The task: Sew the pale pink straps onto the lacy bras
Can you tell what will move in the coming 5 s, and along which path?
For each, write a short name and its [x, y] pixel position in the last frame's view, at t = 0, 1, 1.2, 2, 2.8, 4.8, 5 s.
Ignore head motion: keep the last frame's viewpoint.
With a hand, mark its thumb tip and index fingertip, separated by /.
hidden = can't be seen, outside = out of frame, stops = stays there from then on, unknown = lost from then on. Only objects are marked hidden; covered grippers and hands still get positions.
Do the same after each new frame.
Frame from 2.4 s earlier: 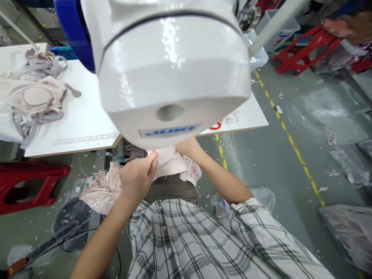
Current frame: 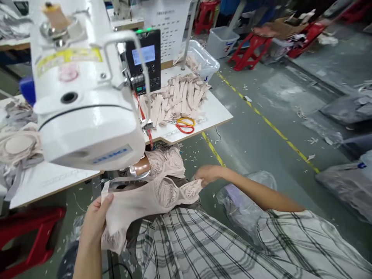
pale pink lacy bra: [152, 199] [173, 204] [180, 205] [171, 215] [166, 196] [155, 184] [158, 183]
pale pink strap: hidden hidden [161, 173] [165, 187] [154, 176] hidden hidden
right hand: [199, 189]/[199, 185] [174, 122]/[174, 128] [165, 182]/[166, 178] [163, 180]/[164, 184] [153, 169]/[151, 174] unknown

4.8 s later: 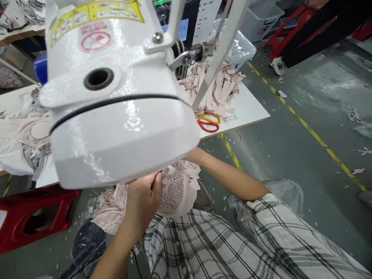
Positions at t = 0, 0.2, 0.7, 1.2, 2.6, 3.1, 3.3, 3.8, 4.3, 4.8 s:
pale pink lacy bra: [176, 190] [178, 188] [178, 185] [176, 183] [178, 177] [178, 178] [177, 178] [180, 176] [173, 179] [167, 181]
left hand: [160, 176]/[165, 169] [159, 178]/[162, 169] [156, 179]/[159, 172] [152, 180]/[155, 173] [170, 184]/[164, 168] [169, 184]/[164, 168] [169, 183]/[165, 168] [170, 186]/[165, 169] [153, 179]/[145, 166] [147, 173]/[147, 168]

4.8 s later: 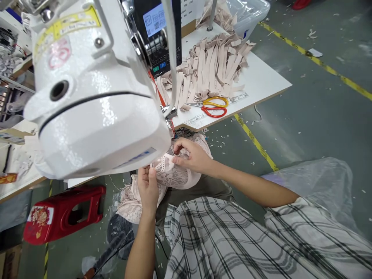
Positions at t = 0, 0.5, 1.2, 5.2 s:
pale pink lacy bra: [173, 172] [172, 170] [181, 184] [165, 188]
pale pink strap: [169, 157] [169, 157] [182, 180] hidden
left hand: [153, 167]/[153, 162] [153, 167]/[151, 163] [183, 180]/[179, 182] [172, 185]/[170, 173]
right hand: [171, 160]/[175, 153] [170, 164]/[175, 153] [190, 192]/[185, 184] [177, 176]/[175, 177]

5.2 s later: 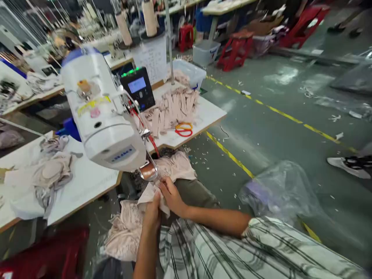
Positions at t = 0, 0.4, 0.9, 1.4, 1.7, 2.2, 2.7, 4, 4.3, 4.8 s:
pale pink lacy bra: [153, 198] [159, 194] [174, 196] [155, 192] [158, 198] [154, 195] [151, 194] [156, 191] stops
pale pink strap: hidden [158, 184] [170, 199] [159, 223] [169, 226] [170, 207] [165, 202] [165, 201] [167, 200] [169, 200]
left hand: [158, 193]/[157, 185] [159, 191]/[161, 192] [164, 183]/[165, 187] [155, 193]/[156, 209] [170, 202]/[169, 212] [161, 195]/[162, 197] [159, 192]/[159, 188] [164, 192]/[166, 195] [166, 192]/[168, 194] [167, 189]/[166, 192]
right hand: [161, 184]/[161, 187] [165, 190]/[164, 190] [184, 175]/[184, 173] [189, 164]/[186, 166] [162, 201]/[163, 204] [162, 190]/[165, 193] [161, 190]/[160, 191] [172, 188]/[169, 184] [173, 188]/[169, 185] [169, 188]/[169, 190]

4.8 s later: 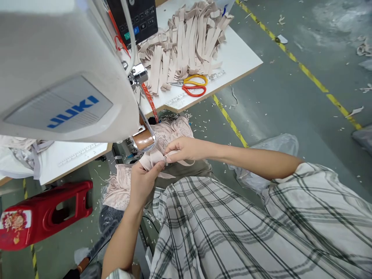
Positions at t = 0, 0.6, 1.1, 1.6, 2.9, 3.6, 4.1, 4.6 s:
pale pink lacy bra: [152, 160] [147, 161] [123, 164] [129, 156] [125, 157] [128, 156] [129, 156] [129, 153]
pale pink strap: [166, 174] [163, 175] [127, 156] [136, 150] hidden hidden hidden hidden
left hand: [164, 162]/[162, 164] [156, 161]/[155, 163] [136, 188]/[116, 156] [146, 161]/[145, 144] [149, 157]/[145, 140] [149, 152]/[140, 134] [151, 153]/[138, 134] [154, 156]/[126, 140]
right hand: [167, 161]/[166, 162] [162, 160]/[161, 161] [143, 149]/[146, 150] [146, 141]/[143, 140] [139, 121]/[136, 110] unknown

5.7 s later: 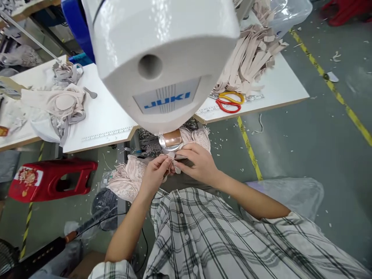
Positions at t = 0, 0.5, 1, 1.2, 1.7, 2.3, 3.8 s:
red and yellow scissors: [228, 102] [228, 102] [228, 102] [228, 102] [222, 106] [221, 167] [206, 164]
left hand: [172, 159]/[173, 168] [174, 163]/[173, 173] [175, 158]/[177, 168] [176, 157]/[177, 169] [164, 156]/[168, 166] [166, 155]/[170, 164] [160, 157]/[161, 167]
right hand: [177, 160]/[175, 153] [177, 164]/[178, 160] [181, 158]/[178, 156] [180, 161]/[178, 161] [216, 104]/[219, 99] [222, 174]/[214, 160] [204, 166]/[197, 157]

